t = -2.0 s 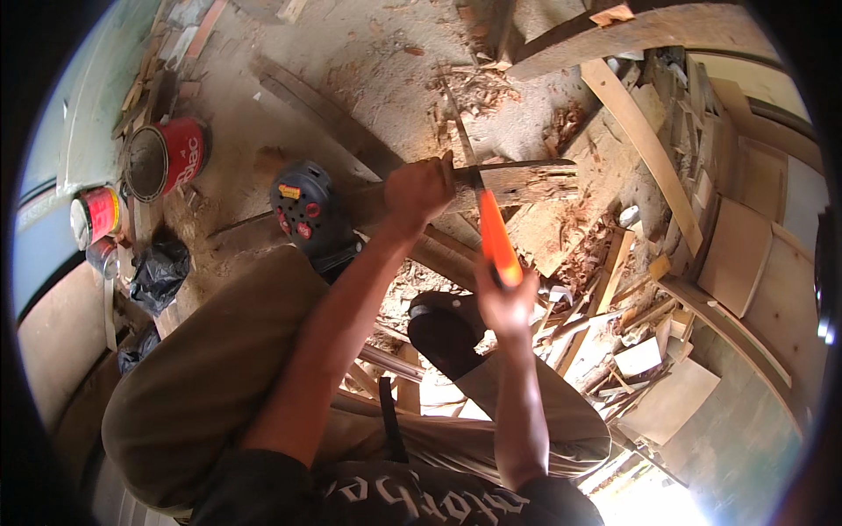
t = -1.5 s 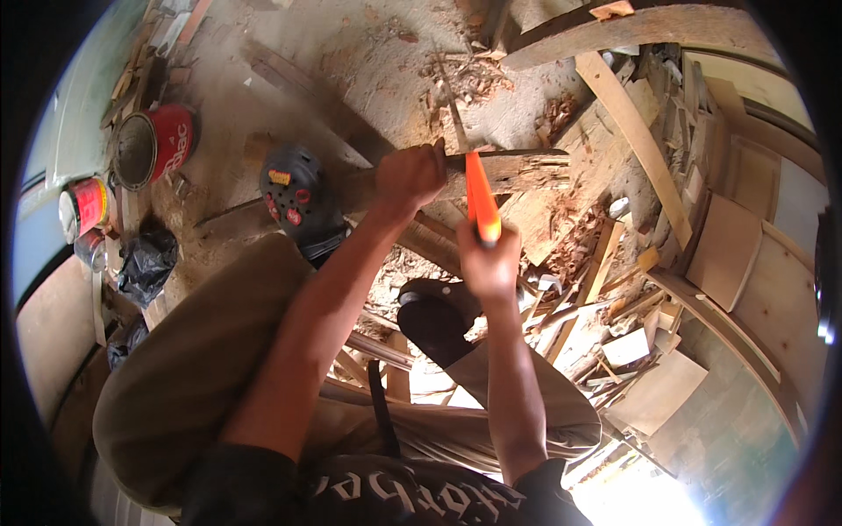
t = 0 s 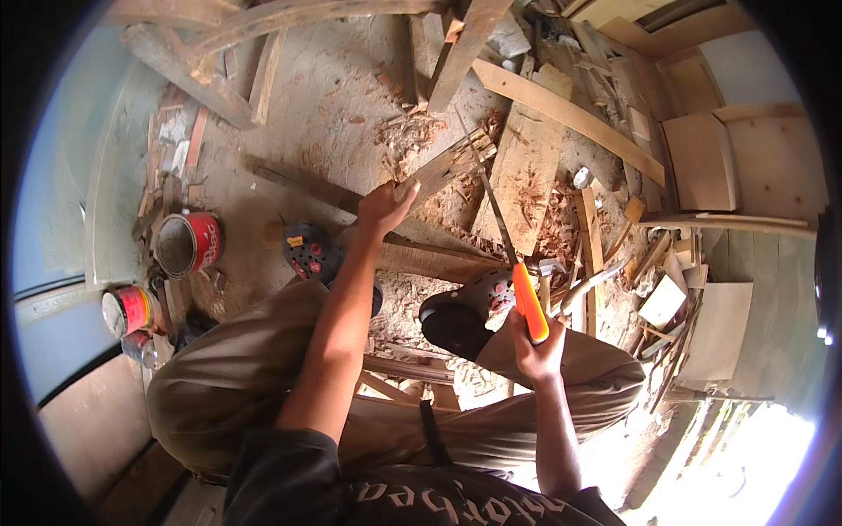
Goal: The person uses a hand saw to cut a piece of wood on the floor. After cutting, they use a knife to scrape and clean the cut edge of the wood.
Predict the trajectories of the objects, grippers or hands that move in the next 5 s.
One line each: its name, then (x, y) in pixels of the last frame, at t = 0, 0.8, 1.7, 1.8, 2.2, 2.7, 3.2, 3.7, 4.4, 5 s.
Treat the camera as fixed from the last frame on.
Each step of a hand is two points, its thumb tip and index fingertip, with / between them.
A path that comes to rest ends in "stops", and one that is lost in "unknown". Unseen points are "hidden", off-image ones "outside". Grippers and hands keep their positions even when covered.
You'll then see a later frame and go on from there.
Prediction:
hand saw with orange handle and blue blade: (510, 252) (516, 461) (557, 503) (551, 496) (478, 350) (470, 319) (378, 184) (370, 161) (364, 140) (725, 380)
weathered wooden plank: (405, 195) (404, 199) (400, 209) (399, 212) (403, 216) (406, 216) (413, 214) (408, 213) (406, 211) (395, 202)
left hand: (416, 187)/(395, 195) (423, 209)/(393, 189) (408, 223)/(399, 194) (407, 225)/(396, 196) (422, 227)/(400, 220) (401, 195)/(393, 218) (407, 202)/(400, 222) (399, 203)/(395, 223) (395, 195)/(389, 217) (393, 205)/(383, 194)
right hand: (513, 314)/(513, 318) (490, 361)/(493, 366) (470, 370)/(477, 378) (468, 369)/(476, 377) (484, 358)/(492, 361) (498, 361)/(506, 370) (448, 255)/(456, 261) (441, 259)/(449, 254) (450, 260)/(454, 249) (652, 345)/(646, 346)

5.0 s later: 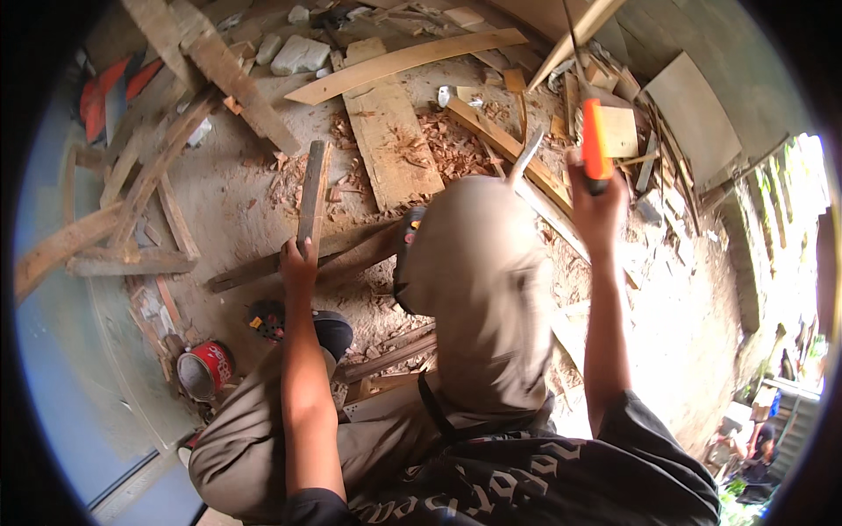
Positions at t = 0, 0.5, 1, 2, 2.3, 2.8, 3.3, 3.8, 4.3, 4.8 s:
hand saw with orange handle and blue blade: (588, 99) (552, 232) (538, 200) stops
weathered wooden plank: (307, 237) (300, 208) (300, 235) (305, 257) (307, 258) (316, 265) (309, 262) (307, 268) (311, 263) (319, 252)
machete with wooden handle: (524, 158) (524, 158) (519, 155) (355, 60) (313, 175) (328, 204) (315, 193) (313, 219) (321, 206) (341, 193)
left hand: (305, 240)/(297, 238) (291, 317)/(284, 313) (313, 356)/(306, 354) (324, 267)/(297, 270) (325, 265)/(304, 268) (327, 269)/(309, 271) (324, 264)/(305, 268) (327, 263)/(306, 264) stops
right hand: (568, 163)/(570, 169) (495, 266)/(509, 265) (482, 185)/(507, 180) (397, 100)/(363, 132) (341, 193)/(352, 225) (345, 211)/(361, 234) (338, 223)/(363, 221) (342, 240)/(346, 222) (361, 227)/(376, 210) (391, 210)/(396, 198)

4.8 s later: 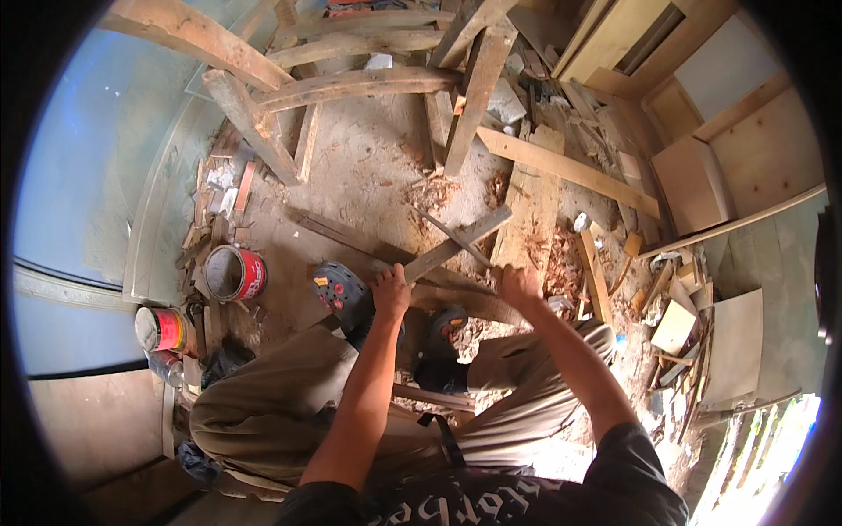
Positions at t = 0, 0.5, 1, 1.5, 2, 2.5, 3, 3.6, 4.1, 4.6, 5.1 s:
weathered wooden plank: (410, 272) (383, 278) (362, 288) (359, 285) (321, 259) (222, 221) (217, 255) (213, 283) (213, 293) (209, 309) (217, 292)
machete with wooden handle: (462, 242) (442, 244) (451, 242) (452, 251) (444, 258) (396, 250) (379, 240) (362, 236) (363, 221) (354, 216) (364, 234)
left hand: (409, 283)/(394, 270) (405, 285)/(397, 281) (314, 286)/(315, 293) (322, 284)/(330, 289) (320, 255)/(308, 249) (261, 242)/(227, 194) (241, 266)/(207, 216) (255, 296)/(210, 242) (246, 306)/(205, 249) (241, 318)/(196, 264) (244, 316)/(195, 249)
right hand: (489, 283)/(496, 276) (452, 284)/(459, 285) (451, 282)/(458, 281) (463, 300)/(470, 300) (461, 302)/(471, 296) (396, 296)/(406, 304) (381, 289)/(392, 298) (373, 283)/(386, 289) (371, 276)/(384, 279) (369, 274)/(381, 276) (375, 286)/(386, 291)

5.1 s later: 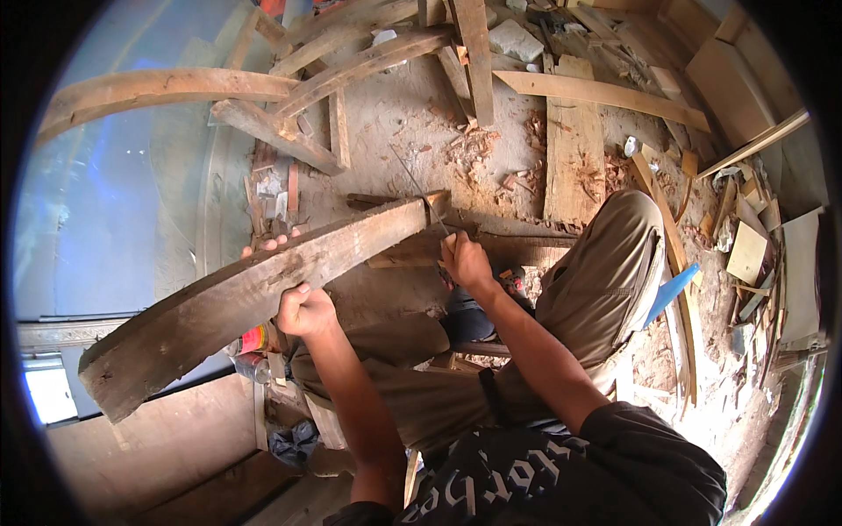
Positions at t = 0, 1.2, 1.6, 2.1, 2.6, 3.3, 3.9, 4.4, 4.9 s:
weathered wooden plank: (279, 276) (292, 270) (281, 271) (284, 265) (280, 237) (291, 232) (292, 233) (290, 222) (283, 236)
machete with wooden handle: (424, 196) (437, 203) (436, 140) (433, 204) (440, 190) (441, 196) (479, 111) (449, 203) (455, 221)
left hand: (304, 292)/(251, 244) (331, 274)/(279, 221) (321, 281)/(270, 228) (319, 277)/(269, 224) (328, 252)/(288, 197) (332, 245)/(314, 209) (338, 243)/(291, 183) (342, 241)/(302, 182) (327, 249)/(283, 196)
right hand: (444, 245)/(456, 249) (455, 244)/(466, 247) (439, 227)/(451, 223) (451, 254)/(459, 253) (452, 239)/(460, 249) (456, 246)/(461, 249) (442, 204)/(455, 208) (462, 255)/(467, 263) (449, 243)/(456, 230)

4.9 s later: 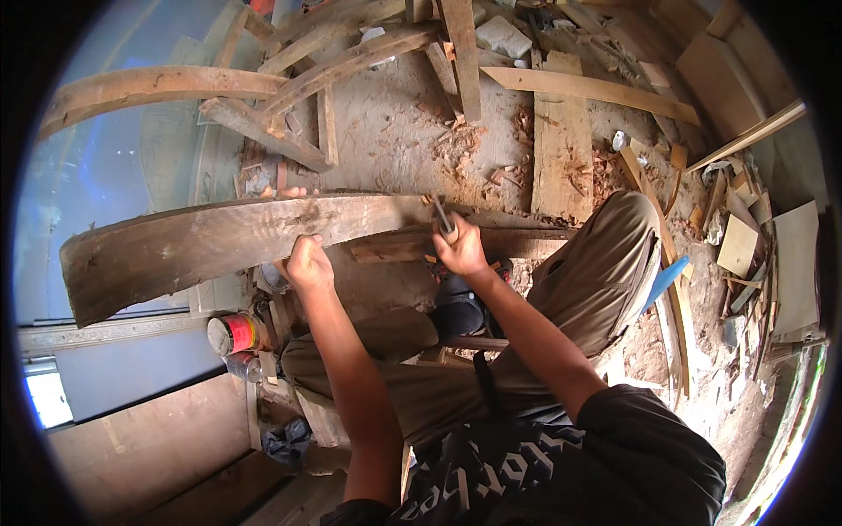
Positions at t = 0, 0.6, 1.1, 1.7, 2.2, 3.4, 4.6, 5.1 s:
weathered wooden plank: (270, 230) (263, 248) (269, 248) (271, 252) (329, 268) (381, 201) (169, 280) (168, 300)
machete with wooden handle: (441, 214) (422, 214) (432, 211) (442, 245) (510, 180) (454, 5) (131, 198) (118, 262)
left hand: (312, 242)/(269, 190) (296, 258)/(251, 211) (289, 258)/(245, 215) (281, 266)/(241, 225) (266, 326)/(236, 296) (314, 270)/(338, 244) (187, 280)/(164, 294) (184, 318)/(166, 315)
right hand: (435, 237)/(441, 224) (426, 246)/(437, 245) (441, 257)/(448, 261) (451, 263)/(457, 272) (483, 193)/(473, 203) (435, 196)/(408, 148) (203, 305)/(233, 269) (188, 320)/(226, 329)

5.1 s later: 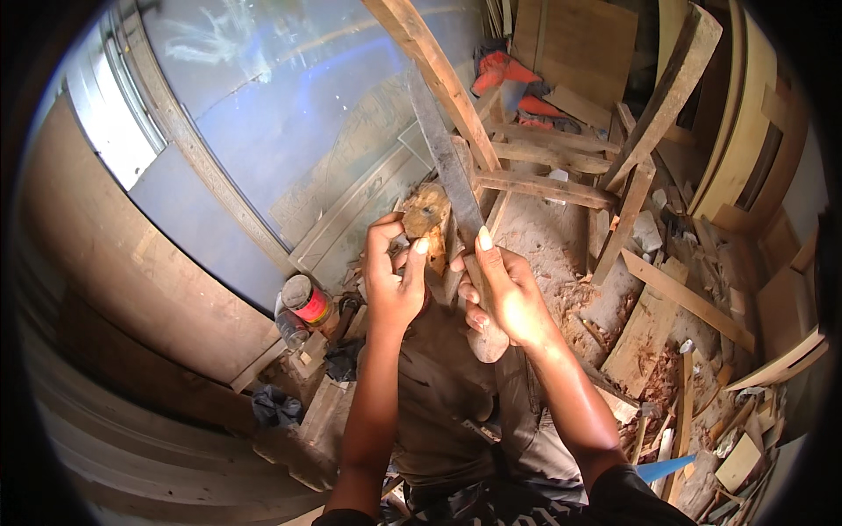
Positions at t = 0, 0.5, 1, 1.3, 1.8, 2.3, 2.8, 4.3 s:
weathered wooden plank: (426, 221) (420, 224) (417, 252) (423, 241) (414, 230) (410, 227) (410, 234) (385, 278)
machete with wooden handle: (450, 171) (426, 186) (420, 197) (452, 211) (538, 137) (430, 190) (466, 152) (473, 214)
left hand: (426, 240)/(409, 226) (418, 238)/(400, 228) (423, 266)/(419, 233) (427, 261)/(419, 218) (411, 239)/(406, 212) (410, 237)/(376, 206) (398, 231)/(382, 207) (375, 293)/(354, 265)
right hand: (477, 240)/(459, 269) (441, 265)/(459, 268) (445, 291)/(455, 296) (456, 281)/(455, 297) (467, 257)/(470, 253) (438, 265)/(442, 294) (431, 259)/(447, 255) (449, 321)/(454, 327)

